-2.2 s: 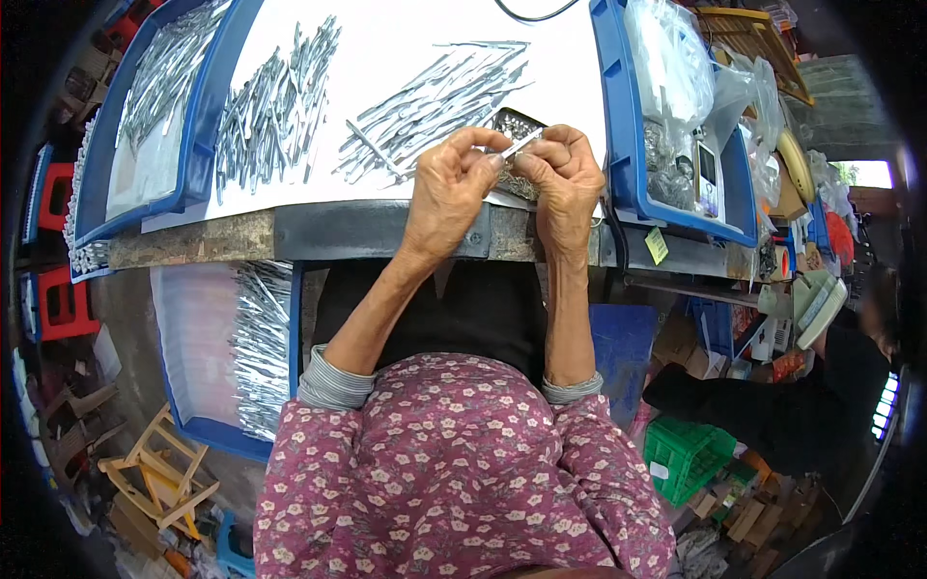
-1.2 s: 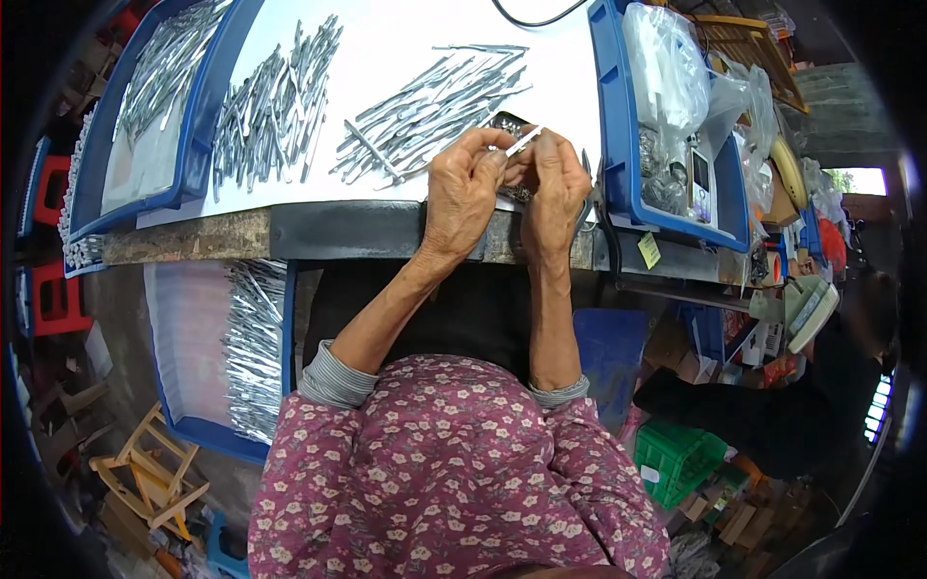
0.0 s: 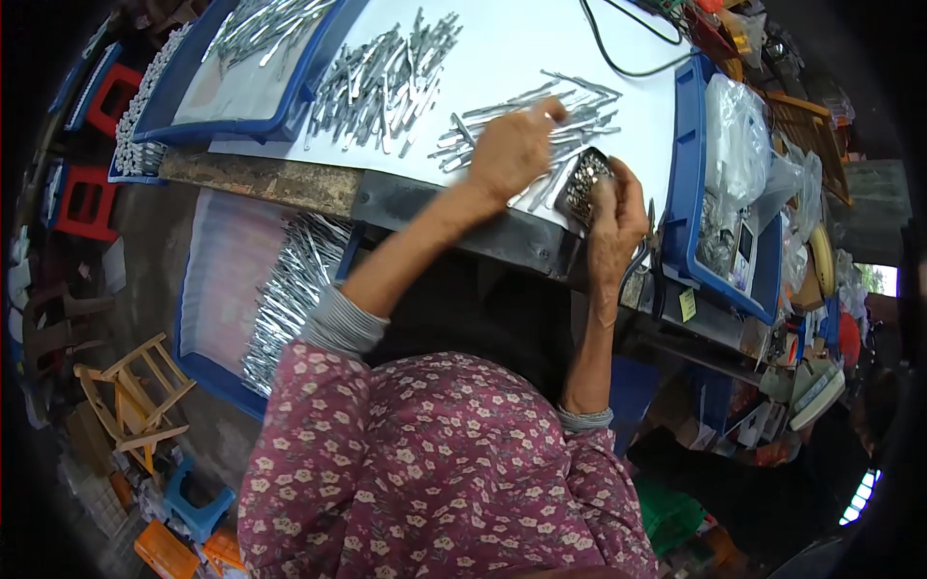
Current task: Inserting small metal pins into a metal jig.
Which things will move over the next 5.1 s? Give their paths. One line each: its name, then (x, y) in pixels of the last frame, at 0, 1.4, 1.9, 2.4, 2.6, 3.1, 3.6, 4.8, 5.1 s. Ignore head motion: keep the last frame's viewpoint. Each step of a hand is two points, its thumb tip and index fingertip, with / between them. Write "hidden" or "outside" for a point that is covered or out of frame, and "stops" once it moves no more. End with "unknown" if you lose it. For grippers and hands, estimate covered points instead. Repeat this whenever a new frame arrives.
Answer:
flat silver metal strip: (465, 133) (502, 138) (587, 168) (610, 180) (612, 177) (610, 171) (610, 176) (607, 181) (610, 184)
left hand: (548, 121)/(556, 119) (504, 148)/(508, 140) (572, 177)/(577, 170) (592, 189)/(603, 178) (597, 189)/(606, 174) (596, 185)/(605, 171) (594, 182)/(604, 174) (589, 184)/(596, 184) (593, 192)/(597, 193)
right hand: (603, 181)/(612, 161) (585, 204)/(588, 202) (591, 199)/(597, 201) (600, 197)/(599, 200) (603, 196)/(602, 199) (603, 195)/(603, 192) (600, 204)/(603, 200) (608, 195)/(605, 198) (607, 195)/(603, 197)

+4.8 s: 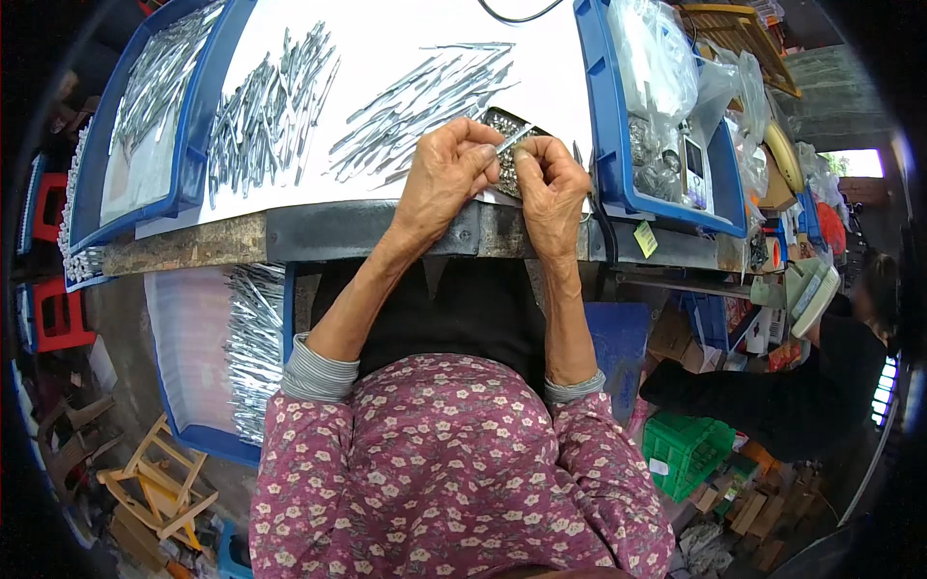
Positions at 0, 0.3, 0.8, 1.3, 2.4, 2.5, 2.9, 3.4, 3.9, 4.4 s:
flat silver metal strip: (510, 140) (514, 142) (507, 137) (489, 139) (475, 138) (478, 137) (488, 133) (494, 138) (497, 143) (491, 126)
left hand: (493, 150)/(502, 147) (500, 156)/(506, 156) (485, 144)/(490, 147) (477, 151)/(479, 148) (460, 153)/(469, 148) (461, 153)/(470, 146) (472, 151)/(482, 142) (478, 153)/(485, 147) (476, 157)/(485, 147) (474, 144)/(483, 138)
right hand: (519, 154)/(518, 157) (518, 154)/(515, 158) (521, 142)/(511, 151) (509, 124)/(499, 135) (489, 149)/(497, 147) (493, 148)/(501, 146) (496, 148)/(502, 141) (500, 151)/(511, 139) (499, 152)/(520, 135) (499, 133)/(517, 116)

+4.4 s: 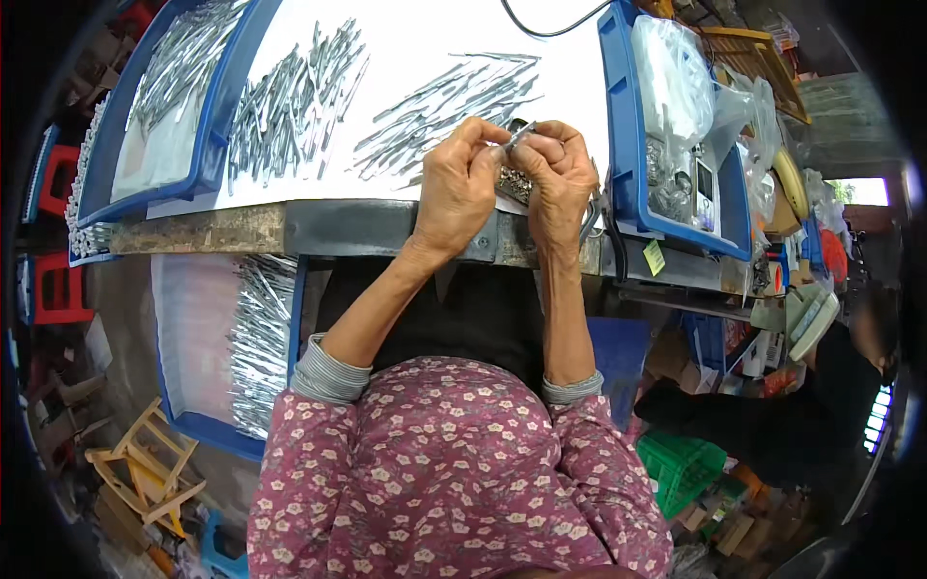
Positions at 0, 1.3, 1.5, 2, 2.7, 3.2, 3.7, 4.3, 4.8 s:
flat silver metal strip: (516, 138) (507, 141) (507, 139) (373, 58) (361, 76) stops
flat silver metal strip: hidden hidden hidden hidden hidden hidden (434, 130) (503, 134) (508, 128)
left hand: (498, 153)/(507, 149) (498, 152)/(507, 151) (495, 145)/(506, 144) (359, 76)/(369, 58) (391, 133)/(388, 128) (392, 139)/(382, 136) (424, 134)/(423, 139) (461, 145)/(461, 152) (457, 136)/(462, 143)
right hand: (522, 145)/(540, 129) (522, 132)/(531, 114) (526, 127)/(530, 107) (529, 178)/(530, 171) (517, 173)/(518, 169) (519, 175)/(530, 173) (529, 174)/(528, 179) (534, 169)/(524, 158) (529, 167)/(521, 163)

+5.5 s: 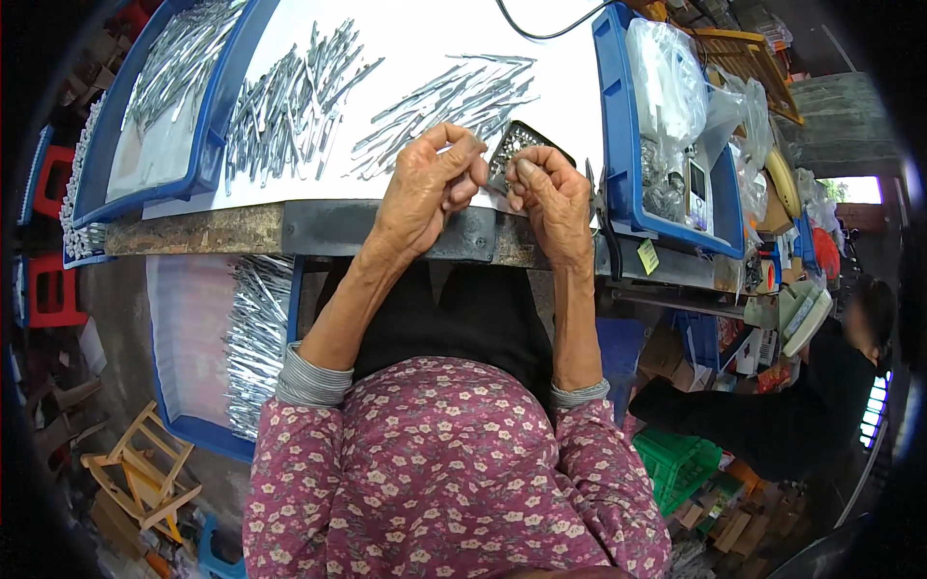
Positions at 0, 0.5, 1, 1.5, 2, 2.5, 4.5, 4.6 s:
flat silver metal strip: (485, 138) (501, 155) (508, 160) (505, 162) (509, 163) (501, 152) (524, 151) (523, 151)
left hand: (472, 144)/(480, 149) (493, 168)/(499, 163) (495, 173)/(496, 172) (498, 177)/(493, 174) (496, 173)/(494, 172) (484, 164)/(485, 170) (514, 164)/(518, 157) (513, 164)/(517, 157)
right hand: (524, 163)/(514, 160) (520, 167)/(514, 161) (517, 169)/(522, 158) (512, 170)/(520, 160) (516, 167)/(527, 161) (527, 170)/(528, 147) (523, 170)/(517, 172) (524, 169)/(518, 171)

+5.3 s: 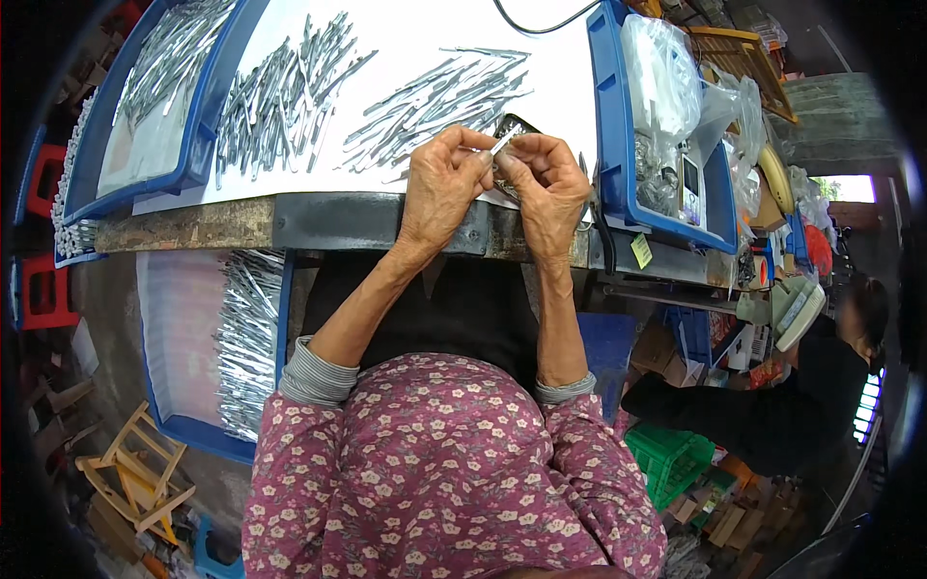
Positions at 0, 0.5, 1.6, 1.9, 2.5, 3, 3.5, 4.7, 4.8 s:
flat silver metal strip: (503, 142) (504, 142) (504, 133) (502, 132) (514, 135) (465, 110) (329, 42) hidden hidden
left hand: (490, 155)/(493, 149) (484, 155)/(495, 149) (490, 142)/(497, 137) (488, 143)/(494, 136) (500, 150)/(506, 148) (454, 115)/(463, 111) (321, 65)/(338, 42) (387, 99)/(384, 87) (387, 99)/(384, 90)
right hand: (506, 156)/(516, 145) (509, 153)/(523, 141) (518, 135)/(521, 128) (524, 130)/(517, 125) (517, 137)/(534, 116) (519, 137)/(524, 116) (509, 169)/(505, 160) stops

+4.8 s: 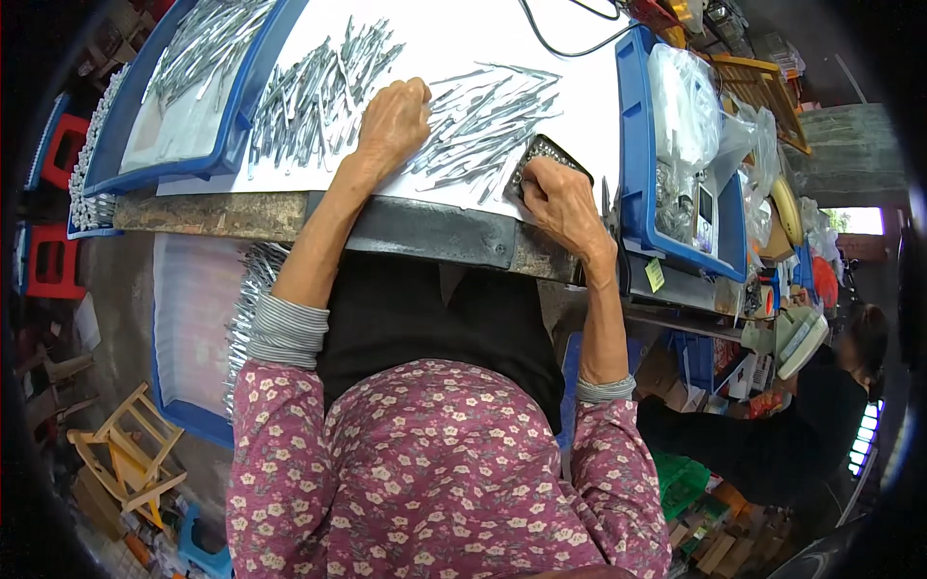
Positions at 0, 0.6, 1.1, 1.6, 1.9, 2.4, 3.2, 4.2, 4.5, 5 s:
flat silver metal strip: hidden hidden (480, 126) (522, 155) (519, 156) (532, 168) (530, 171) stops
left hand: (422, 108)/(419, 99) (405, 114)/(411, 104) (469, 124)/(482, 126) (510, 178)/(522, 154) (508, 183)/(521, 161) (517, 188)/(526, 183) (515, 185)/(523, 184) (516, 191)/(518, 192) (518, 192)/(520, 192) (521, 187)/(525, 188)
right hand: (532, 183)/(538, 181) (536, 181)/(540, 182) (540, 182)/(542, 184) (547, 177)/(540, 173) (546, 175)/(538, 172) (545, 176)/(542, 169) (539, 181)/(543, 178) (537, 185)/(546, 182) (539, 187)/(547, 180) (559, 164)/(547, 159)

